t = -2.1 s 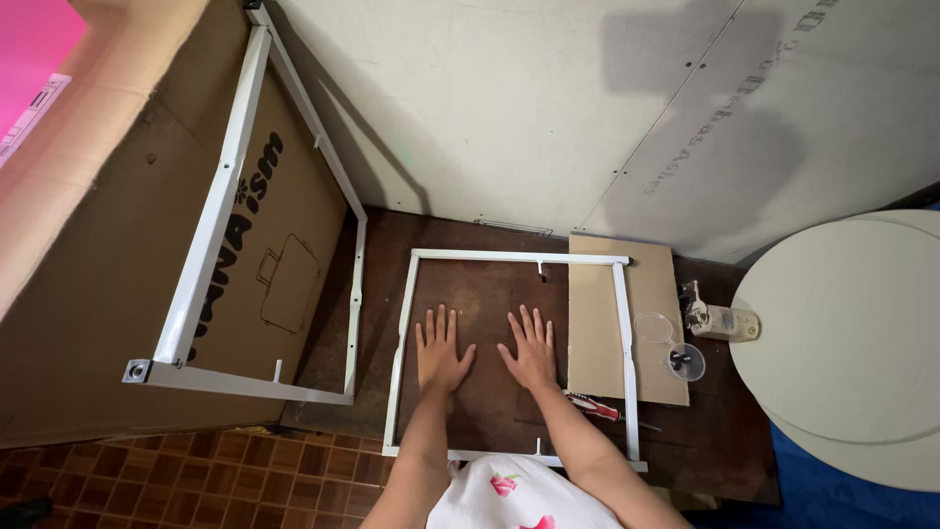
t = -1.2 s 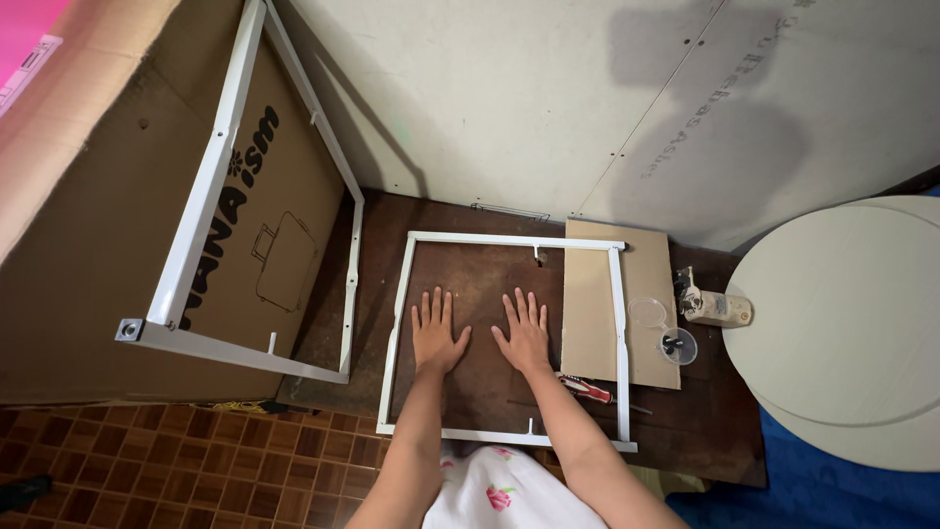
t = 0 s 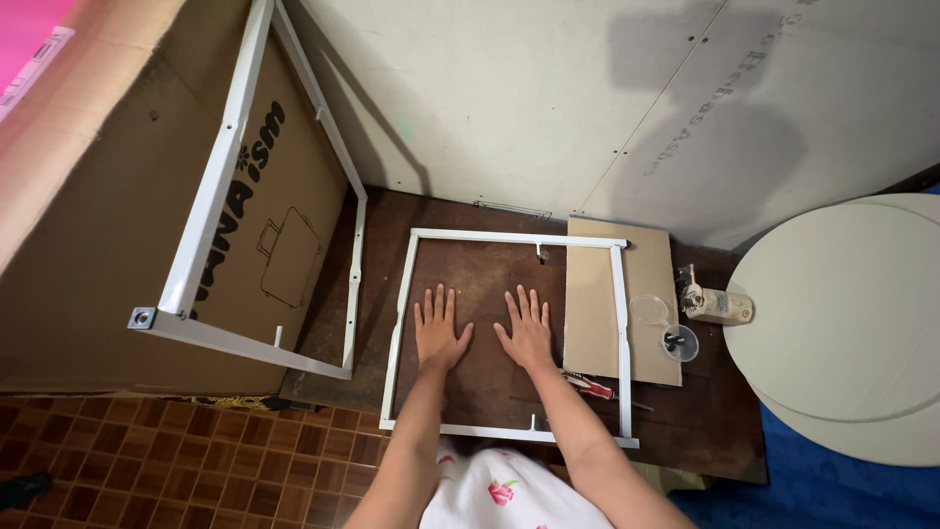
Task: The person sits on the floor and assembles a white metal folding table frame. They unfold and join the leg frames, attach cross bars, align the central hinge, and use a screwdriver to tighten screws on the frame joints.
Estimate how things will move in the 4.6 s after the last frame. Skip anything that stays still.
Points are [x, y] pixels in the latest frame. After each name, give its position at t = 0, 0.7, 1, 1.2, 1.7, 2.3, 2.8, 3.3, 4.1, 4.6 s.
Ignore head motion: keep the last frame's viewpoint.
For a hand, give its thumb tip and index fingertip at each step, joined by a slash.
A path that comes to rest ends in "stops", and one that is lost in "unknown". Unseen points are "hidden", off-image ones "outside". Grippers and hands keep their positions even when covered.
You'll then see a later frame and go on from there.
white metal leg frame: [511, 334] [511, 334] [511, 334] [513, 327] [513, 327] [502, 321] [486, 314] [461, 311] [522, 254] [483, 227]
black screw-in foot: [627, 242] [627, 242] [627, 242] [626, 234] [623, 235] [612, 241] [593, 255] [595, 217] [581, 34] [460, 12]
left hand: [470, 325]/[450, 289] [462, 378]/[453, 341] [417, 375]/[420, 359] [381, 372]/[378, 367] [284, 358]/[239, 335] [260, 347]/[260, 315] [233, 362]/[208, 329] [294, 463]/[262, 460] [381, 393]/[393, 362] [481, 384]/[474, 272]
right hand: [497, 325]/[509, 291] [513, 357]/[522, 326] [501, 389]/[502, 365] [476, 428]/[473, 405] [452, 427]/[449, 412] [449, 427]/[447, 407] [464, 424]/[469, 399] [456, 477]/[458, 435] [425, 434]/[429, 430] [470, 430]/[464, 415]

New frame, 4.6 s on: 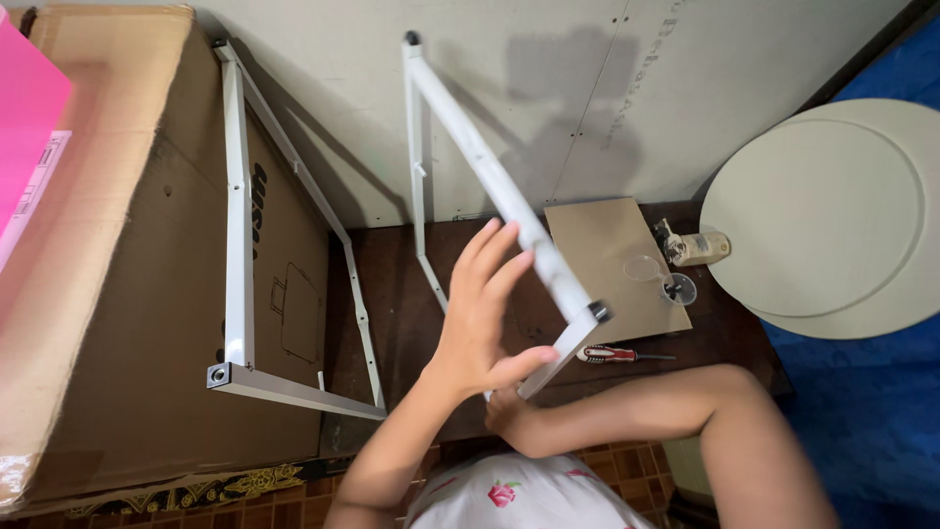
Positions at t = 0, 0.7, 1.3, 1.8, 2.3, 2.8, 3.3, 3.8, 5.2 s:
white metal leg frame: [485, 228] [492, 211] [520, 223] [509, 218] [499, 217] [494, 213] [511, 211] [514, 194] [501, 198]
black screw-in foot: [411, 38] [423, 38] [464, 64] [461, 63] [461, 57] [462, 48] [462, 35] [416, 26] [390, 37]
left hand: [562, 352]/[526, 252] [598, 391]/[569, 326] [598, 403]/[586, 369] [582, 398]/[569, 366] [560, 380]/[541, 379] [553, 378]/[538, 373] [588, 388]/[562, 337] [616, 320]/[568, 277] [606, 293]/[582, 263]
right hand: [526, 424]/[516, 412] [592, 330]/[589, 332] [478, 56]/[452, 42] [462, 55]/[457, 31] [457, 48]/[483, 43] [447, 49]/[479, 59] [599, 226]/[597, 223] [681, 286]/[681, 279] [628, 258]/[619, 256]

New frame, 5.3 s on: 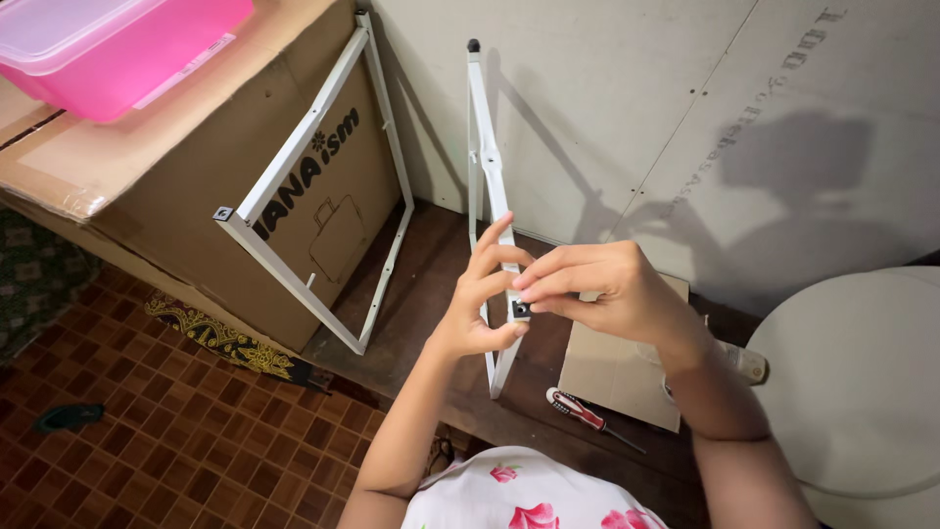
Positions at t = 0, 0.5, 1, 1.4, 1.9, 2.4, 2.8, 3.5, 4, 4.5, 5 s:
black screw-in foot: [526, 298] [527, 308] [523, 312] [525, 314] [524, 309] [523, 319] hidden hidden hidden [514, 313] [515, 310]
left hand: [530, 324]/[525, 292] [536, 331]/[537, 300] [535, 326]/[537, 303] [537, 333]/[543, 288] [535, 327]/[544, 291] [533, 336]/[544, 296] [531, 331]/[542, 293] stops
right hand: [535, 306]/[528, 292] [545, 322]/[531, 315] [533, 332]/[530, 316] [542, 331]/[534, 323] [527, 335]/[513, 312] [537, 340]/[524, 323] [541, 336]/[526, 335] [509, 328]/[506, 303] [514, 324]/[515, 308] [533, 327]/[512, 302] [532, 313]/[507, 294]

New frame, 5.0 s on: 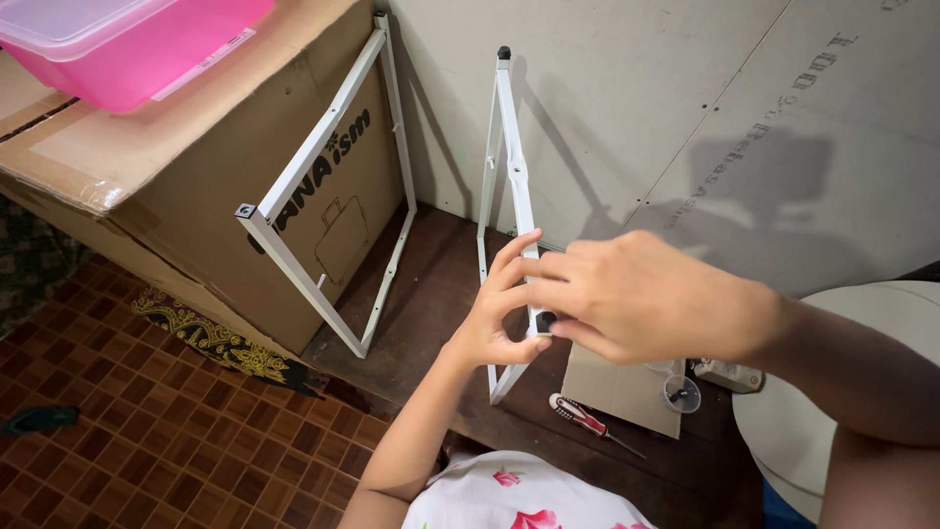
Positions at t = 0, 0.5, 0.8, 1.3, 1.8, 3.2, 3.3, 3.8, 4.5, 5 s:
black screw-in foot: [504, 53] [510, 53] [514, 49] [520, 49] [525, 48] [521, 51] [522, 50] [533, 45] [529, 48] [492, 42]
black screw-in foot: [545, 320] [550, 319] hidden hidden hidden hidden [548, 322] hidden hidden [559, 306]
left hand: [549, 340]/[558, 300] [552, 343]/[559, 304] [554, 343]/[555, 309] [553, 342]/[554, 310] [553, 342]/[553, 307] [551, 351]/[556, 315] [550, 346]/[554, 318] [557, 345]/[566, 305] [548, 362]/[552, 317] [567, 344]/[528, 253]
right hand: [562, 324]/[537, 304] [541, 330]/[547, 296] [545, 330]/[573, 315] [539, 329]/[571, 315] [535, 330]/[578, 314] [535, 344]/[565, 318] [541, 344]/[555, 316] [549, 352]/[575, 324] [523, 329]/[558, 333] [519, 341]/[562, 313]

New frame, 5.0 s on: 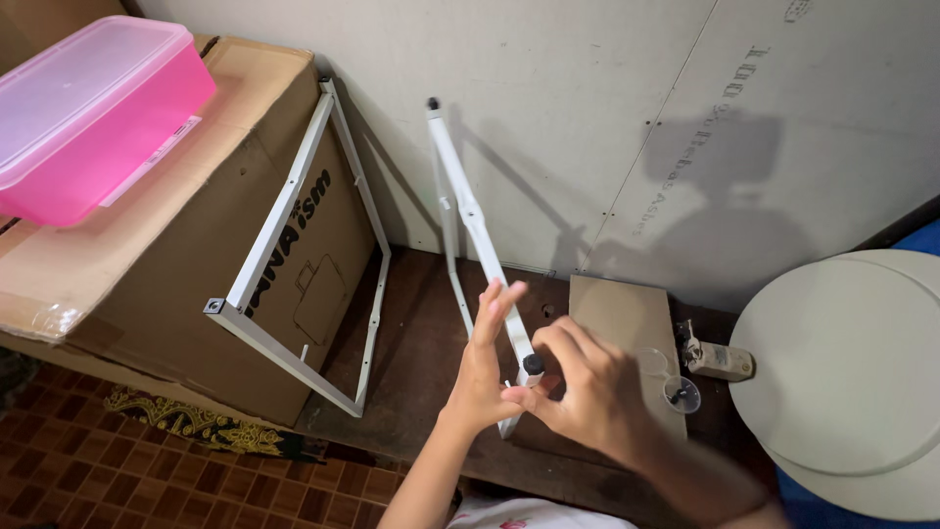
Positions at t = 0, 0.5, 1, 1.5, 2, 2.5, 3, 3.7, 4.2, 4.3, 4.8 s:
white metal leg frame: [473, 257] [479, 268] [487, 220] [495, 202] [504, 201] [507, 209] stops
white metal leg frame: [325, 260] [325, 260] [325, 260] [325, 260] [325, 260] [325, 264] [375, 321] [468, 352] [506, 372] [528, 369] [529, 364]
black screw-in foot: [433, 103] [407, 116] [394, 82] [382, 85] [389, 86] stops
black screw-in foot: [533, 363] [594, 339] [622, 217] [644, 150] [651, 136] stops
left hand: [554, 382]/[500, 300] [539, 408]/[511, 332] [427, 452]/[407, 411] [359, 412]/[306, 397] [319, 391]/[259, 388] [260, 352]/[285, 341] [405, 445]/[417, 431] [606, 513]/[606, 481] [562, 394]/[547, 355] [562, 392]/[546, 365] [556, 403]/[546, 375]
right hand: [506, 388]/[545, 352] [567, 366]/[567, 357] [608, 246]/[603, 231] [639, 184]/[621, 190] [625, 191]/[619, 188] [610, 264]/[629, 243] [599, 383]/[593, 363] [568, 507]/[555, 492] [591, 528]/[573, 498] [612, 507]/[595, 464] [678, 421]/[676, 408]

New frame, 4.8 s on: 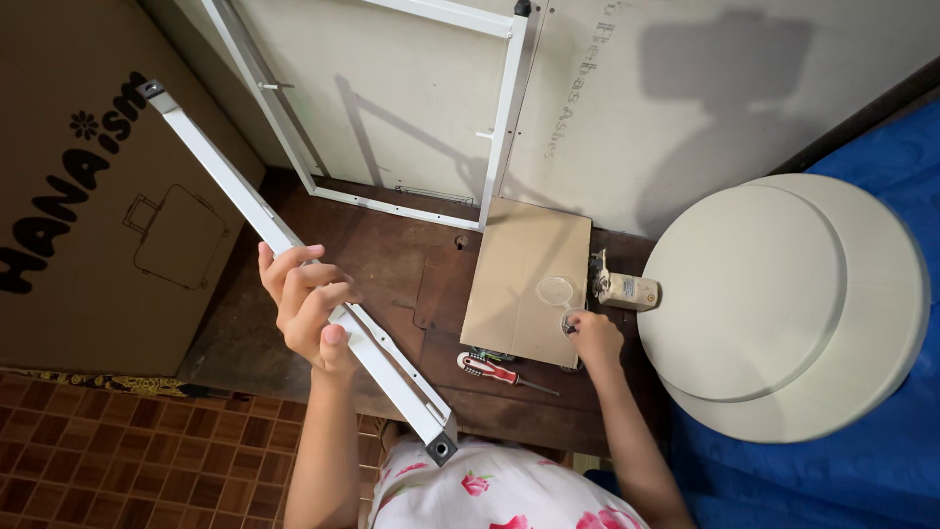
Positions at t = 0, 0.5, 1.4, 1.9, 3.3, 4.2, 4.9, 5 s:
white metal leg frame: [316, 279] [313, 277] [338, 291] [350, 279] stops
black screw-in foot: [570, 325] [570, 324] [565, 286] [161, 59] [131, 76] [130, 77] [126, 75] [138, 79]
left hand: [335, 324]/[360, 293] [332, 314]/[354, 279] [183, 139]/[158, 98] [197, 126]/[175, 89] [192, 124]/[175, 90] stops
right hand: [573, 334]/[572, 322] [569, 332]/[571, 326] [558, 282]/[561, 271] [188, 67]/[164, 49] [146, 69]/[124, 88] [91, 64]/[161, 48] [125, 70]/[131, 51] [131, 80]/[152, 64]

